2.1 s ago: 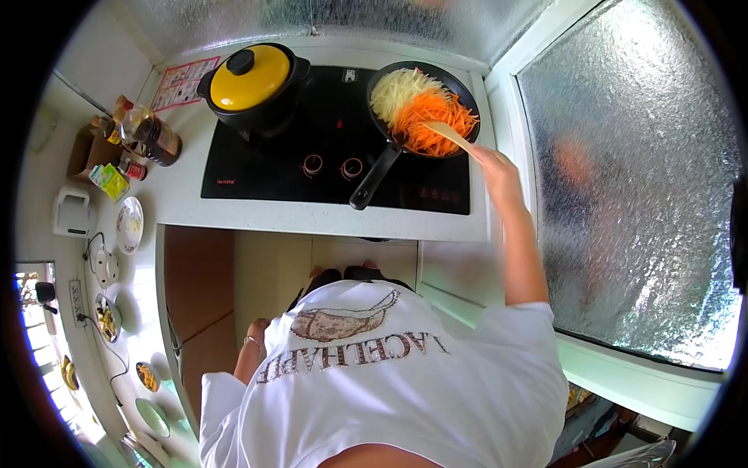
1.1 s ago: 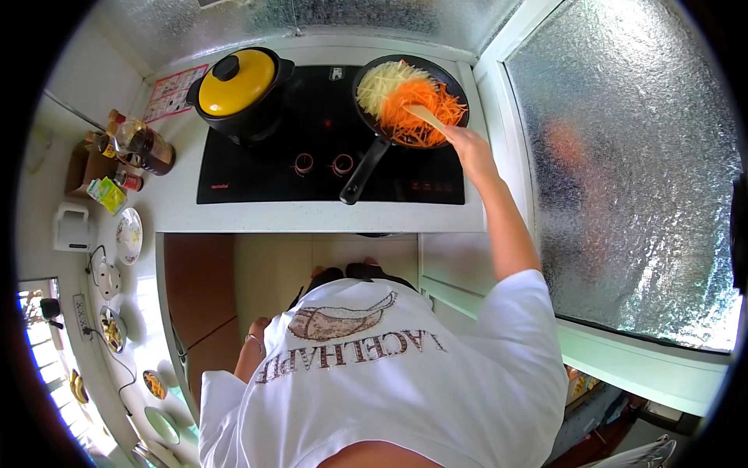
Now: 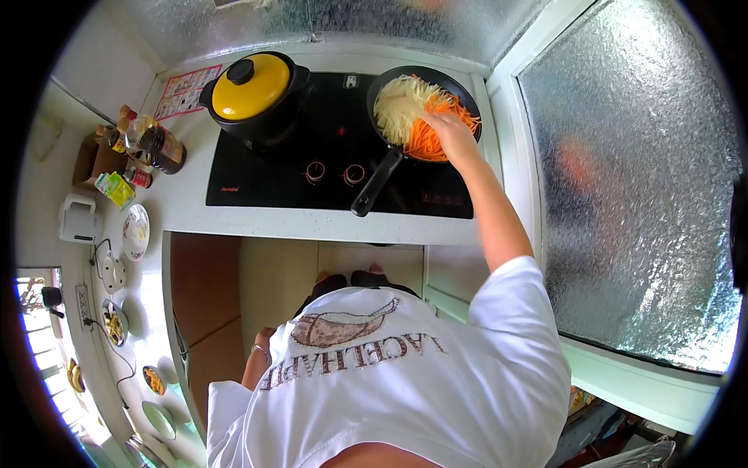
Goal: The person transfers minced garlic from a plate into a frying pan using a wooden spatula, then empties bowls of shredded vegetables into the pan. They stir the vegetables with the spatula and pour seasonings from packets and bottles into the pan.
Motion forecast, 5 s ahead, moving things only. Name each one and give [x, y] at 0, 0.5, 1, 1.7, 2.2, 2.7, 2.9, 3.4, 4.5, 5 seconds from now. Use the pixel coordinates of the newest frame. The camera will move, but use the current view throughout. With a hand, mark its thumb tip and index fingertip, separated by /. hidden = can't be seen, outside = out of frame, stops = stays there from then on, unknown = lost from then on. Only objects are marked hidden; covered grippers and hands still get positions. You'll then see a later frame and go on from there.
wooden spatula: [414, 109] [436, 116] [447, 109] [484, 113] [458, 95] [474, 118] [484, 118] [492, 114] [450, 113] [437, 109]
right hand: [441, 128]/[430, 116] [466, 134]/[456, 125] [467, 127]/[462, 117] [503, 125]/[501, 117] [478, 97]/[475, 94] [488, 97]/[493, 106] [500, 94]/[503, 107] [515, 104]/[512, 109] [482, 104]/[477, 106] [467, 104]/[463, 106]

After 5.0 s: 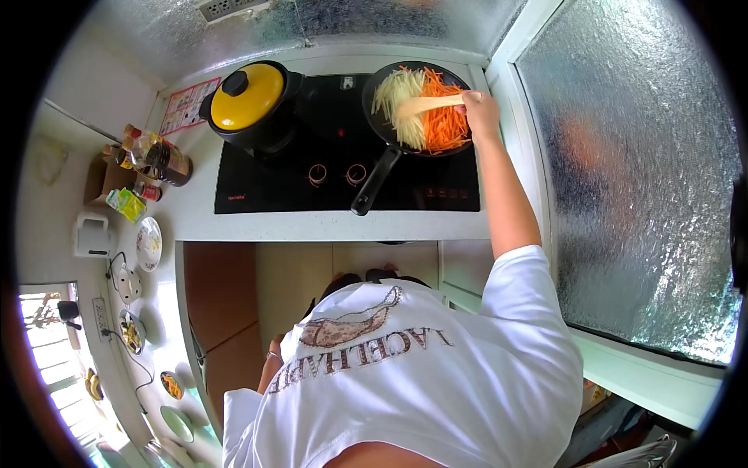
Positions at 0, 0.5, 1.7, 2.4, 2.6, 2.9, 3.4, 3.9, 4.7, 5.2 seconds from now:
wooden spatula: [431, 103] [439, 82] [417, 104] [451, 94] [446, 95] [447, 110] [461, 107] [444, 101] [468, 104] [439, 102]
right hand: [461, 95]/[458, 97] [472, 83]/[467, 82] [430, 114]/[428, 107] [465, 103]/[465, 97] [465, 105]/[465, 98] [463, 112]/[461, 106] [492, 96]/[486, 97] [464, 92]/[462, 89] [486, 88]/[484, 89] [471, 87]/[466, 89]

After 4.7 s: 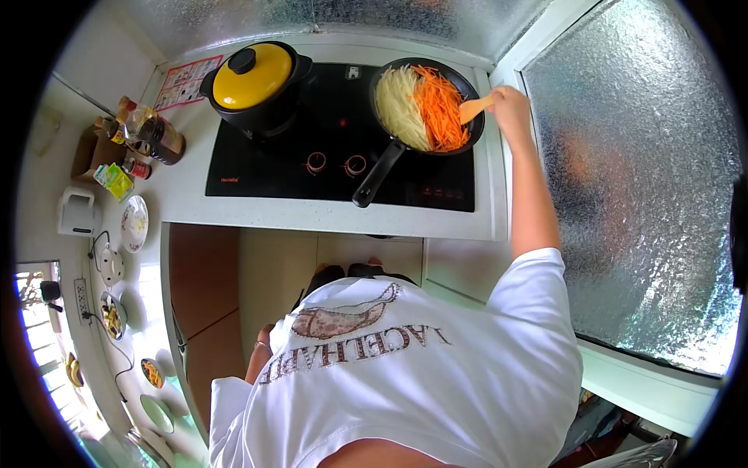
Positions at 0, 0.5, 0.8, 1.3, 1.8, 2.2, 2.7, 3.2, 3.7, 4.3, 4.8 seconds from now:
wooden spatula: [477, 106] [448, 102] [414, 84] [436, 83] [469, 93] [474, 100] [444, 97] [416, 90] [460, 104] [455, 120] [460, 134]
left hand: [273, 319]/[281, 321] [275, 320]/[280, 320] [274, 326]/[279, 327] [275, 332]/[280, 333] [275, 328]/[280, 330] [273, 321]/[277, 323] [273, 322]/[278, 325] [274, 328]/[279, 332] [311, 218]/[319, 219] [398, 200]/[409, 218] [414, 199]/[426, 214]
right hand: [498, 94]/[494, 94] [482, 91]/[476, 92] [448, 78]/[444, 80] [467, 78]/[462, 81] [502, 88]/[495, 90] [506, 97]/[501, 98] [481, 90]/[476, 92] [453, 85]/[449, 85] [476, 107]/[473, 100] [475, 134]/[473, 127] [470, 148]/[469, 138]

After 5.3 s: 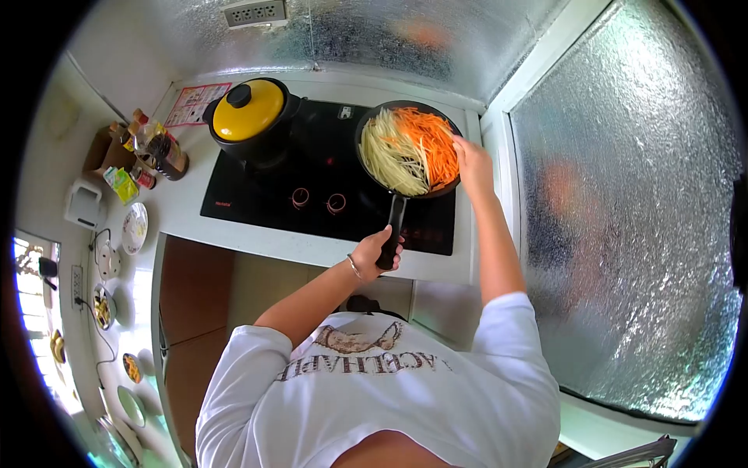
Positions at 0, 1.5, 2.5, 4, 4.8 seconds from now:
wooden spatula: [449, 135] [422, 148] [438, 134] [389, 124] [440, 110]
left hand: [389, 226]/[401, 241] [357, 207]/[359, 226] stops
right hand: [457, 148]/[456, 140] [449, 140]/[447, 139] [457, 136]/[457, 132] [426, 118]/[423, 120] [460, 112]/[457, 110]

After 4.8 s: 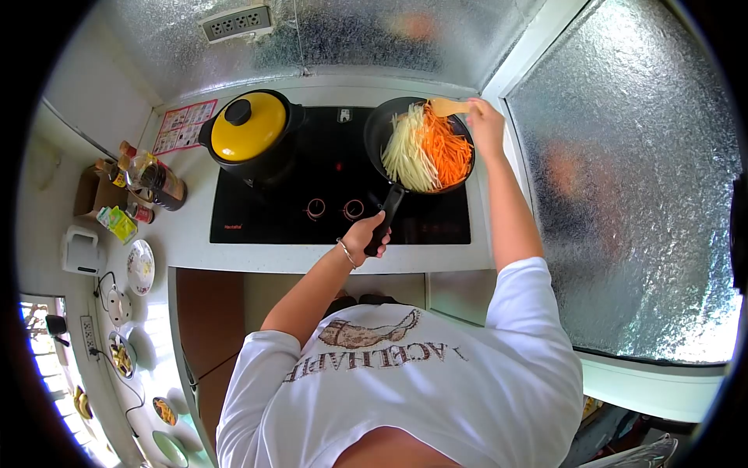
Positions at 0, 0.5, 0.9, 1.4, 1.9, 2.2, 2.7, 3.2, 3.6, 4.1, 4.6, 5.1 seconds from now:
wooden spatula: [451, 106] [432, 117] [423, 122] [442, 126] [481, 133] [467, 126] [488, 142] [465, 157] [456, 146] [425, 151] [408, 149] [446, 132]
right hand: [471, 107]/[467, 105] [448, 125]/[445, 121] [442, 124]/[439, 117] [462, 122]/[458, 118] [496, 119]/[493, 121] [491, 112]/[489, 117] [503, 121]/[503, 128] [490, 133]/[489, 139] [487, 135]/[480, 137] [460, 141]/[455, 141] [435, 140]/[433, 138] [461, 132]/[461, 128]

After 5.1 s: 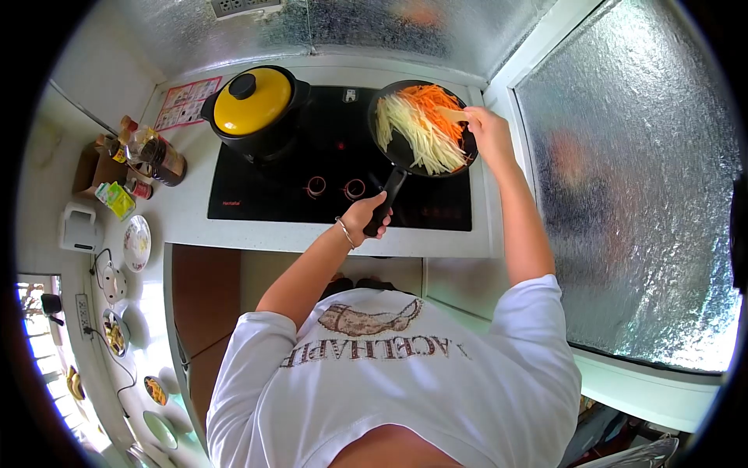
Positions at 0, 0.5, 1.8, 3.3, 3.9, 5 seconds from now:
wooden spatula: [453, 115] [438, 134] [447, 111] [462, 111] [461, 118] [446, 116]
right hand: [469, 116]/[469, 111] [452, 144]/[449, 137] [467, 115]/[462, 110] [475, 117]/[474, 113] [482, 109]/[478, 111] [471, 104]/[467, 108]

